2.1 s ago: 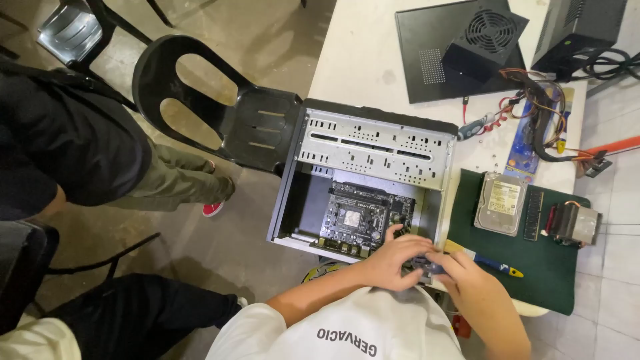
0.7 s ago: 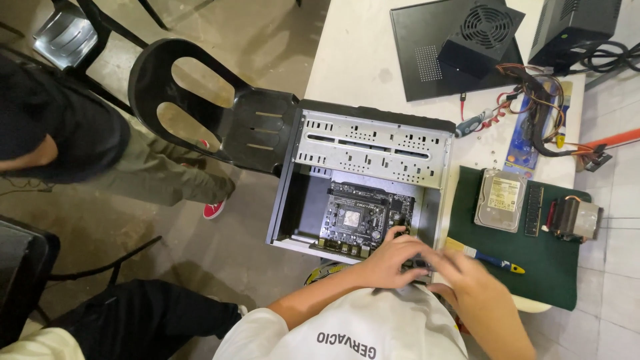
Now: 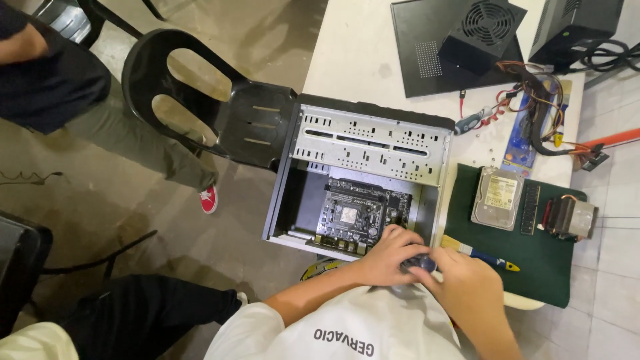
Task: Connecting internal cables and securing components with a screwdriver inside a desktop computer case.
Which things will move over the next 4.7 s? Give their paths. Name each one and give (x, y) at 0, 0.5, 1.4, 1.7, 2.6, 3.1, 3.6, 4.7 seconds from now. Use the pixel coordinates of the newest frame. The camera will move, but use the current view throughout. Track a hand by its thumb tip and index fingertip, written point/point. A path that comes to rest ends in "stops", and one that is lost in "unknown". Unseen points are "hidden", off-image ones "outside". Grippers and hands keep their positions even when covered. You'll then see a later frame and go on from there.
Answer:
screwdriver with a dark translucent handle: (417, 263) (417, 264) (416, 257) (427, 259) (437, 249) (471, 248) (455, 256) (439, 259)
left hand: (422, 276)/(430, 253) (420, 273)/(431, 251) (421, 274)/(441, 231) (420, 260)/(436, 241) (434, 253)/(446, 241) (388, 245)/(403, 229) (396, 262)/(405, 260) (370, 217)/(394, 206)
right hand: (412, 271)/(433, 262) (409, 274)/(442, 272) (425, 269)/(449, 271) (418, 270)/(461, 273) (445, 263)/(449, 243) (503, 257)/(509, 245) (471, 268)/(479, 251) (449, 273)/(457, 260)

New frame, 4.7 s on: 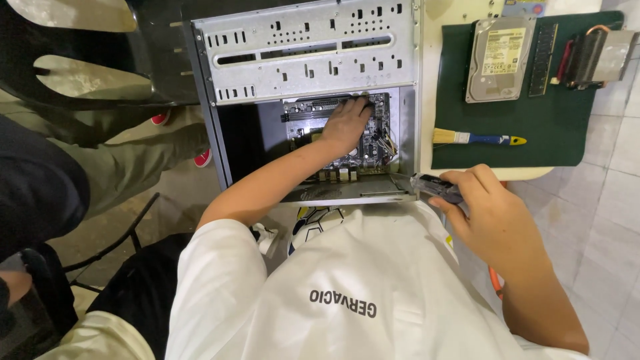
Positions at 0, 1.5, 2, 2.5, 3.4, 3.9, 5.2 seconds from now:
screwdriver with a dark translucent handle: (424, 184) (447, 170) (420, 179) (422, 181) (422, 181) (410, 191) (415, 187)
left hand: (344, 134)/(370, 111) (372, 190)/(378, 178) (378, 180)/(382, 177) (376, 180)/(377, 181) (372, 177)/(372, 180) (374, 178)/(371, 180) (378, 171)/(382, 171)
right hand: (437, 199)/(446, 179) (481, 161)/(492, 162) (432, 181)/(451, 176) (435, 184)/(452, 177) (436, 187)/(454, 180) (422, 218)/(423, 193) (431, 209)/(435, 183)

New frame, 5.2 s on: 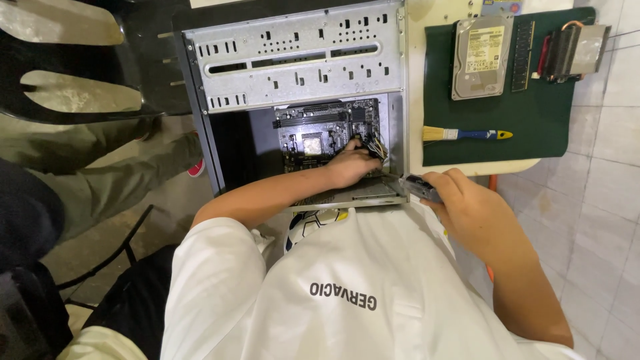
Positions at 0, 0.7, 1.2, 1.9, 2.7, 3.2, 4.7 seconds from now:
screwdriver with a dark translucent handle: (410, 184) (405, 184) (401, 187) (388, 188) (402, 169) (390, 183) (397, 186)
left hand: (373, 170)/(377, 170) (370, 173)/(378, 173) (370, 178)/(378, 173) (374, 177)/(379, 171) (396, 179)/(407, 161) (402, 204)/(411, 168) (402, 212)/(422, 175)
right hand: (427, 204)/(429, 179) (419, 204)/(423, 178) (416, 202)/(420, 179) (404, 202)/(387, 199) (428, 194)/(391, 178) (386, 201)/(424, 186) (404, 194)/(434, 190)

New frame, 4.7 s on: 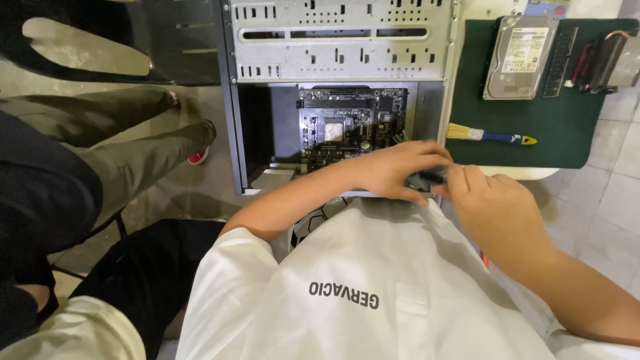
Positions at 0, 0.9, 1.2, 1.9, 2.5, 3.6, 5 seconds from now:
screwdriver with a dark translucent handle: (426, 179) (438, 173) (429, 177) (425, 185) (432, 177) (439, 175) (435, 179)
left hand: (430, 206)/(455, 170) (430, 184)/(445, 159) (431, 205)/(458, 164) (426, 211)/(444, 180) (436, 199)/(435, 169) (439, 204)/(443, 170) (440, 197)/(452, 179)
right hand: (433, 188)/(465, 186) (486, 207)/(432, 175) (422, 182)/(472, 197) (431, 214)/(427, 168) (433, 198)/(444, 170) (448, 192)/(466, 181) (455, 195)/(445, 177)

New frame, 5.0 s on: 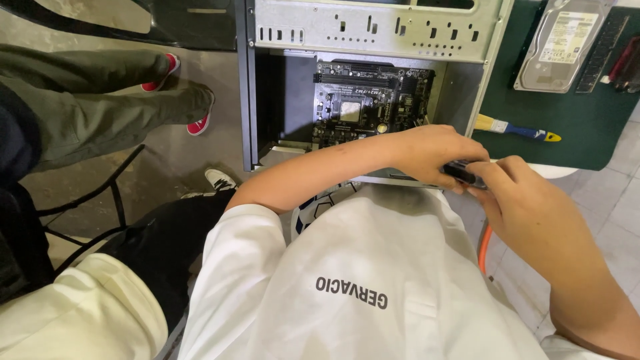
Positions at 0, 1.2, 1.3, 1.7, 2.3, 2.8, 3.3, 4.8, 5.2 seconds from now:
screwdriver with a dark translucent handle: (460, 172) (456, 172) (457, 172) (457, 172) (453, 172) (454, 175) (453, 173) (457, 167) (443, 167)
left hand: (463, 192)/(478, 174) (457, 198)/(467, 178) (460, 197)/(473, 179) (460, 196)/(472, 177) (456, 192)/(461, 178) (459, 192)/(468, 173) (446, 191)/(480, 163) (447, 181)/(466, 164) (449, 188)/(463, 178)
right hand: (481, 191)/(472, 171) (484, 197)/(474, 178) (486, 197)/(474, 178) (486, 194)/(475, 177) (479, 194)/(472, 175) (437, 187)/(493, 198) (434, 196)/(482, 171) (457, 191)/(472, 153) (476, 192)/(460, 186)

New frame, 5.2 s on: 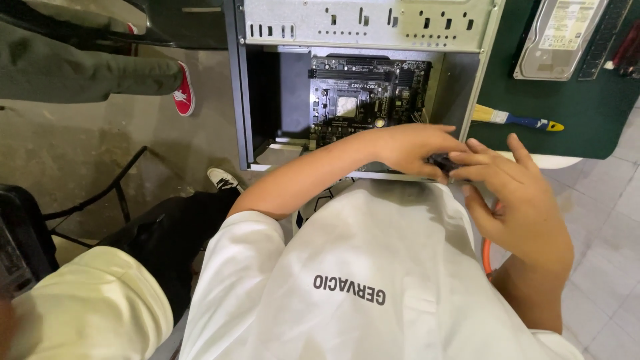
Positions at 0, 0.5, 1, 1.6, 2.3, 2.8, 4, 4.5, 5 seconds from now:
screwdriver with a dark translucent handle: (441, 162) (450, 170) (464, 170) (451, 181) (449, 172) (451, 177) (460, 168) (453, 168) (459, 166)
left hand: (448, 184)/(462, 173) (451, 181)/(478, 160) (453, 173)/(467, 151) (439, 186)/(472, 170) (455, 185)/(444, 166) (451, 183)/(461, 168) (446, 175)/(469, 146) (446, 175)/(466, 150) (447, 171)/(464, 146)
right hand: (474, 187)/(457, 182) (476, 195)/(461, 184) (477, 181)/(471, 176) (467, 195)/(457, 176) (471, 186)/(476, 166) (445, 181)/(469, 177) (470, 182)/(462, 160) (472, 189)/(450, 175) (479, 183)/(462, 165)

